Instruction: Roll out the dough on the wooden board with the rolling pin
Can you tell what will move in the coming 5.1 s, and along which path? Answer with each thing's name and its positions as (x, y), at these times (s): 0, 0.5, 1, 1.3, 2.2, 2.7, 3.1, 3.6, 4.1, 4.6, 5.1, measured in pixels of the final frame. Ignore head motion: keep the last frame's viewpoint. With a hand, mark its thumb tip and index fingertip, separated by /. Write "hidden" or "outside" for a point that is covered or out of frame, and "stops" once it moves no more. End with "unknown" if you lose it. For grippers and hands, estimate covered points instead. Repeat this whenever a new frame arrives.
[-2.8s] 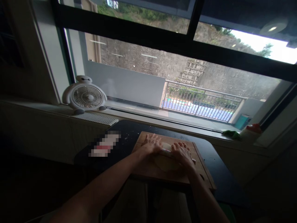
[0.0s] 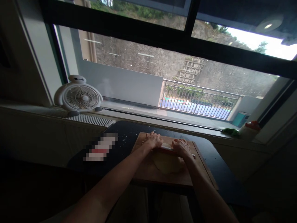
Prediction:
wooden rolling pin: (167, 148) (167, 156) (167, 148) (167, 154) (167, 149) (168, 150) (168, 146) (167, 154) (168, 147) (165, 151) (165, 148)
left hand: (163, 140)/(160, 140) (164, 150)/(161, 147) (163, 138)/(160, 139) (163, 148)/(161, 146) (163, 141)/(161, 141) (164, 142)/(160, 143) unknown
right hand: (175, 142)/(174, 145) (175, 151)/(174, 155) (175, 139)/(175, 142) (175, 148)/(174, 150) (175, 142)/(174, 145) (175, 143)/(175, 147) (175, 139)/(175, 142) (175, 149)/(175, 152) (175, 140)/(175, 144) (174, 147)/(174, 150) (172, 141)/(171, 143)

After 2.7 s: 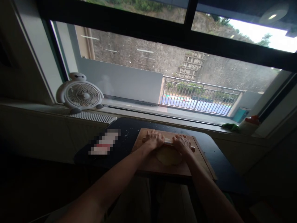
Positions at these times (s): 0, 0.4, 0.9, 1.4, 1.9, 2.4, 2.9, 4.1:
wooden rolling pin: (168, 144) (168, 141) (168, 147) (168, 141) (166, 145) (165, 142) (160, 140) (159, 140)
right hand: (175, 137)/(175, 141) (175, 134)/(175, 137) (176, 142)/(175, 146) (176, 135)/(175, 138) (175, 141)/(174, 144) (173, 135)/(171, 138) (162, 130)/(162, 129) (161, 130)/(162, 128)

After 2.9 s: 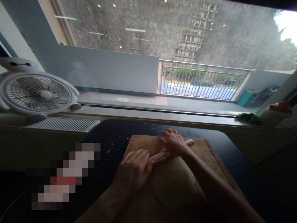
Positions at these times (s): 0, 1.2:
left hand: (152, 163)/(152, 155) (145, 168)/(147, 159)

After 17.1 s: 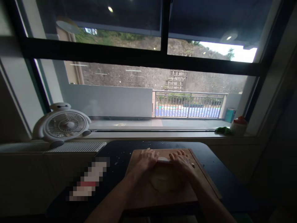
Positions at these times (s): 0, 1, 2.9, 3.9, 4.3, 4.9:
wooden rolling pin: (163, 162) (158, 171) (154, 171) (155, 164) (157, 161) (159, 162)
left hand: (158, 154)/(157, 157) (150, 177)/(152, 167) (148, 179)/(148, 174) (148, 166)/(149, 164) (147, 157)/(147, 160) (148, 152)/(147, 155)
right hand: (172, 157)/(172, 158) (162, 158)/(162, 157) (156, 154)/(158, 154) unknown

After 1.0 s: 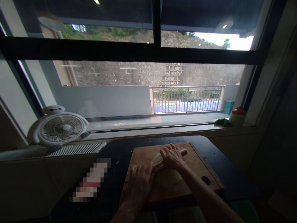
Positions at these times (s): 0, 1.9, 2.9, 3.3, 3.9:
wooden rolling pin: (160, 167) (156, 167) (156, 160) (158, 157) (160, 158)
left hand: (152, 174)/(154, 164) (150, 176)/(149, 171) (150, 163)/(150, 161) (148, 154)/(148, 157) (148, 149)/(148, 152)
right hand: (163, 154)/(163, 153) (157, 150)/(159, 151) unknown

